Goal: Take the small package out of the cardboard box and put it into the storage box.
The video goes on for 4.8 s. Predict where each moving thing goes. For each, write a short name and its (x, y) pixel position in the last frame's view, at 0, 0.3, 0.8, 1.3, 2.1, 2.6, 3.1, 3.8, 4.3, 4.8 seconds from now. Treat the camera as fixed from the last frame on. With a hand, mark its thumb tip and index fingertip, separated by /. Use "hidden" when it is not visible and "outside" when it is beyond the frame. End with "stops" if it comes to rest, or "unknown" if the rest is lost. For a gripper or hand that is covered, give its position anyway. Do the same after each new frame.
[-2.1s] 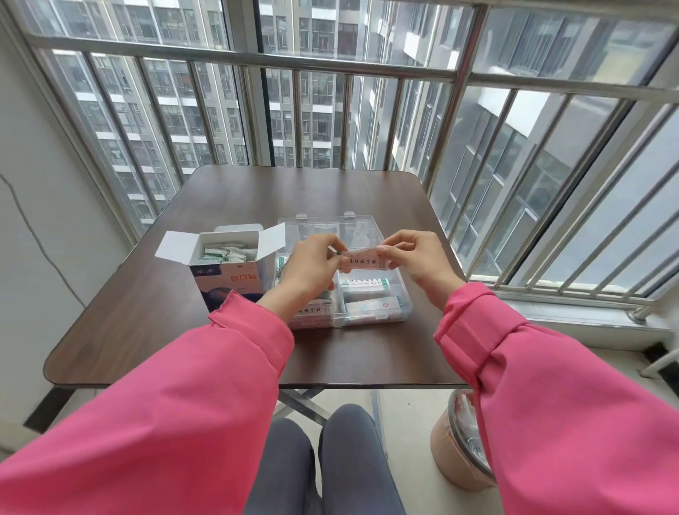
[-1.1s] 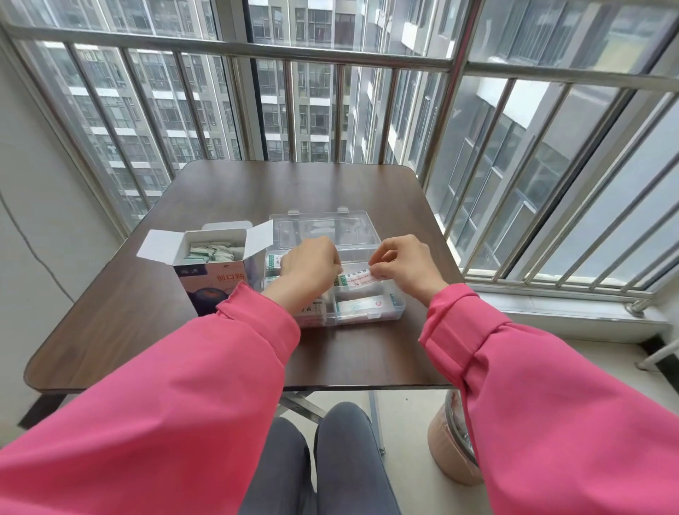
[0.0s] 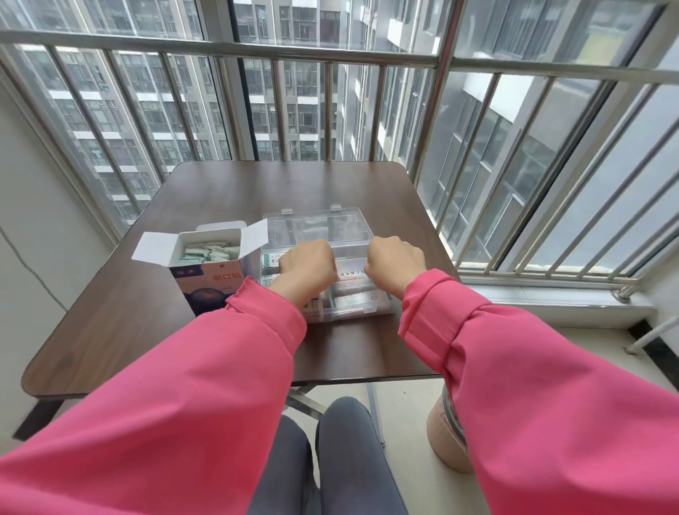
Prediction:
pink and navy cardboard box: (211, 274) (211, 274) (211, 274) (213, 273) (207, 289) (208, 272) stops
small bunch of wrapped bandages: hidden hidden hidden hidden hidden (214, 226) (290, 237) (302, 226) (317, 232) (323, 231)
wrapped bandage strip: hidden hidden hidden hidden hidden hidden hidden (344, 227) (349, 271) (353, 279)
left hand: (331, 274)/(328, 265) (330, 273)/(329, 266) (316, 234)/(317, 229) (204, 284)/(183, 221) (198, 306)/(190, 243) (208, 260)/(197, 194) (301, 229)/(311, 252) (312, 230)/(320, 235) (309, 230)/(329, 239) (330, 235)/(339, 234)
right hand: (379, 257)/(375, 257) (384, 261)/(375, 261) (353, 242)/(349, 241) (234, 254)/(236, 241) (224, 255)/(232, 241) (240, 207)/(242, 215) (302, 233)/(311, 230) (372, 201)/(367, 218) (365, 264)/(363, 263) (357, 257)/(351, 257)

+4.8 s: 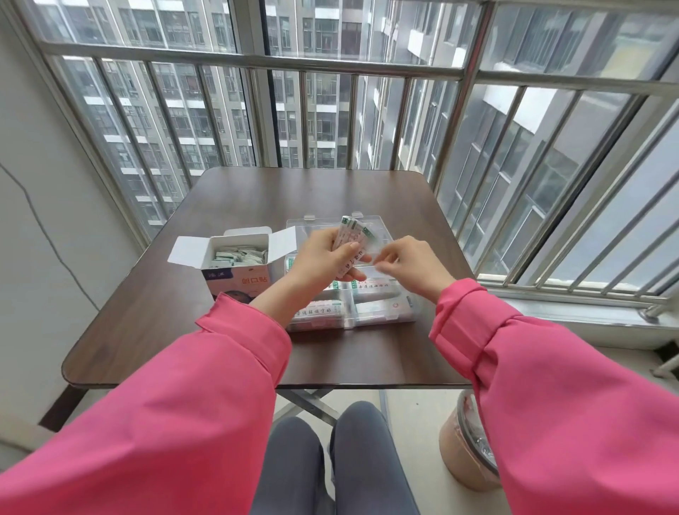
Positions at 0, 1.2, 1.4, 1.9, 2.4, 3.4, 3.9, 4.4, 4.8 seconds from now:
small bunch of wrapped bandages: (349, 238) (359, 247) (353, 241) (352, 243) (363, 242) (358, 250) (376, 257) (378, 281) (375, 282)
wrapped bandage strip: hidden (370, 265) (374, 264) (370, 281) (378, 283) hidden hidden hidden hidden
left hand: (355, 241)/(364, 240) (368, 253)/(370, 256) (358, 248)/(360, 252) (350, 246)/(354, 256) (362, 248)/(371, 251) (342, 246)/(349, 244) (364, 255)/(365, 251) (353, 274)/(360, 269) (351, 271)/(351, 267)
right hand: (380, 264)/(374, 264) (376, 258)/(379, 247) (383, 258)/(386, 252) (377, 275)/(380, 272) (376, 235)/(371, 234) (382, 276)/(381, 272) (384, 255)/(384, 251) (388, 276)/(387, 273) (385, 271)/(391, 271)

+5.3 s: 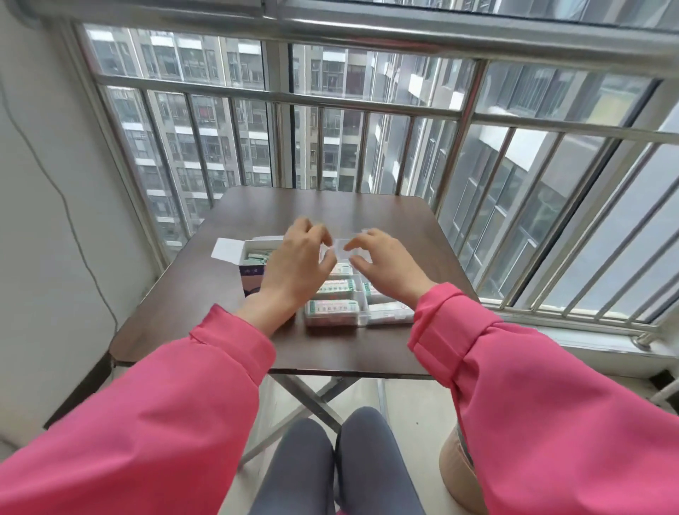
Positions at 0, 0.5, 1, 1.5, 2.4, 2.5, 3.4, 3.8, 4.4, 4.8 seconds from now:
pink and navy cardboard box: (258, 270) (269, 277) (262, 286) (263, 289) (269, 280) stops
bunch of wrapped bandages: hidden hidden hidden hidden (264, 257) (264, 251) (344, 258) (355, 264) (350, 265) (358, 271)
wrapped bandage strip: hidden hidden hidden hidden hidden hidden hidden (392, 267) (387, 306) (382, 308)
left hand: (331, 247)/(326, 239) (250, 279)/(251, 232) (256, 291)/(252, 245) (256, 293)/(254, 246) (249, 282)/(257, 239) (250, 279)/(255, 233) (337, 251)/(345, 282) (347, 262)/(357, 289) (345, 262)/(353, 287) (357, 271)/(362, 286)
right hand: (352, 255)/(346, 248) (276, 250)/(277, 249) (253, 265)/(247, 269) (254, 272)/(252, 271) (272, 250)/(263, 246) (274, 243)/(266, 243) (355, 252)/(346, 245) (413, 249)/(409, 257) (400, 300)/(394, 294) (390, 295)/(386, 295)

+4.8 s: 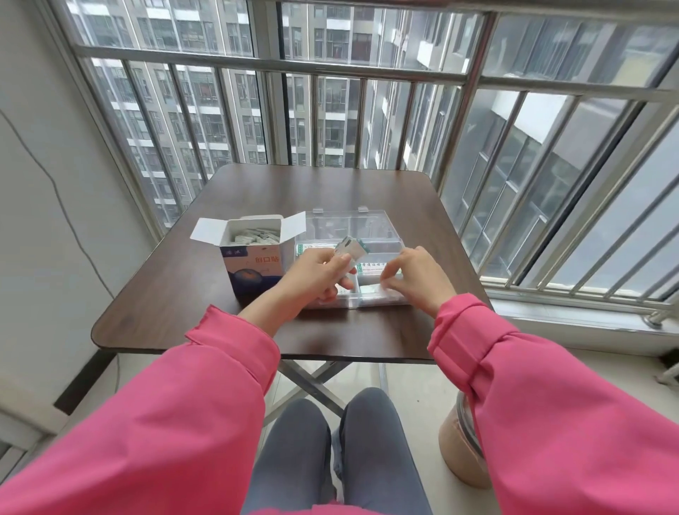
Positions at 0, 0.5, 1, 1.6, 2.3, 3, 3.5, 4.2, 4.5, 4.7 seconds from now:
bunch of wrapped bandages: (349, 252) (353, 259) (341, 242) (342, 245) (347, 244) (341, 237) (342, 234) (341, 223) (347, 229) (354, 232)
wrapped bandage strip: hidden (362, 266) (379, 288) (384, 290) stops
wrapped bandage strip: hidden hidden hidden hidden (359, 263) (379, 259) (374, 271) hidden hidden hidden
wrapped bandage strip: hidden hidden hidden hidden hidden hidden (356, 247) (376, 266) stops
left hand: (347, 252)/(353, 268) (347, 249)/(359, 260) (338, 242)/(345, 252) (352, 248)/(357, 253) (356, 249)/(358, 251) (346, 249)/(343, 244) (351, 248)/(346, 241) (339, 224)/(344, 231) (346, 229)/(348, 239) (355, 235)/(357, 240)
right hand: (384, 277)/(381, 277) (377, 262)/(377, 247) (398, 282)/(389, 281) (362, 246)/(362, 254) (370, 249)/(372, 248) (395, 263)/(391, 255) (376, 258)/(374, 256) (388, 262)/(385, 262) (381, 254)/(385, 253) (382, 219)/(378, 240)

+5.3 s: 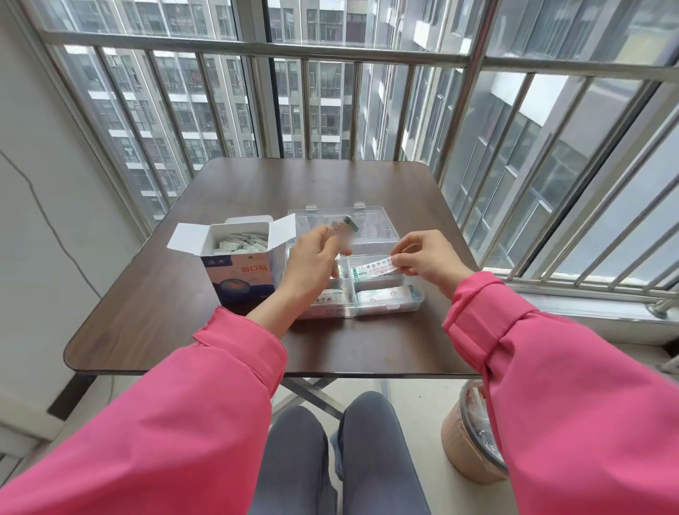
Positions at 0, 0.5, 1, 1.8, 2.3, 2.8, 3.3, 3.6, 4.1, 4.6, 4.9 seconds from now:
pink and navy cardboard box: (240, 265) (240, 265) (240, 265) (240, 265) (240, 265) (240, 265) (242, 266) (233, 280) stops
bunch of wrapped bandages: (342, 233) (344, 239) (342, 229) (373, 249) (379, 272) (370, 273) hidden hidden hidden hidden hidden
wrapped bandage strip: hidden (364, 239) (375, 270) (378, 273) hidden hidden hidden hidden hidden hidden hidden
left hand: (333, 235)/(340, 245) (353, 241)/(353, 242) (344, 224)/(353, 226) (359, 255)/(359, 240) (360, 263)/(354, 258) (320, 232)/(330, 216) (234, 275)/(229, 216) (223, 294)/(222, 237) (215, 293)/(226, 239) (227, 292)/(229, 241) (232, 293)/(229, 238)
right hand: (394, 264)/(393, 259) (373, 231)/(371, 237) (391, 260)/(391, 259) (389, 247)/(391, 245) (388, 266)/(390, 262) (359, 231)/(357, 236) (256, 256)/(262, 242) (240, 277)/(238, 270) (247, 271)/(251, 252) (253, 250)/(255, 242) (251, 245)/(261, 245)

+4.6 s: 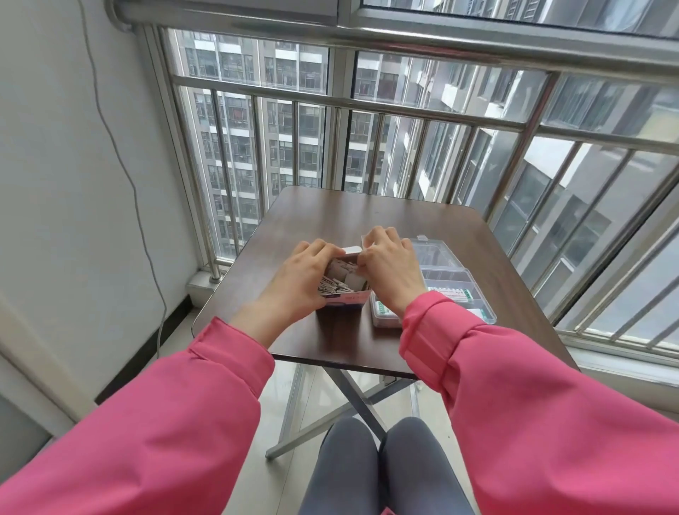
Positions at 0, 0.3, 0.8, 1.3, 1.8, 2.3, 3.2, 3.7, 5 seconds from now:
thick bunch of wrapped bandages: (349, 273) (353, 268) (356, 250) (398, 235) (420, 259) (424, 251) (438, 247) (451, 241) (445, 243)
wrapped bandage strip: hidden hidden hidden hidden hidden (428, 277) (451, 279) (465, 274) (462, 288)
left hand: (336, 293)/(343, 250) (340, 293)/(342, 249) (343, 276)/(340, 227) (399, 249)/(399, 252) (420, 258)/(430, 268) (434, 264)/(430, 251) (439, 260)/(445, 260) (453, 254)/(455, 253) (456, 254)/(453, 252)
right hand: (359, 260)/(358, 254) (361, 255)/(365, 257) (375, 236)/(380, 242) (409, 234)/(412, 237) (431, 267)/(435, 252) (441, 276)/(444, 257) (460, 278)/(465, 259) (480, 274)/(478, 262) (462, 252)/(458, 246)

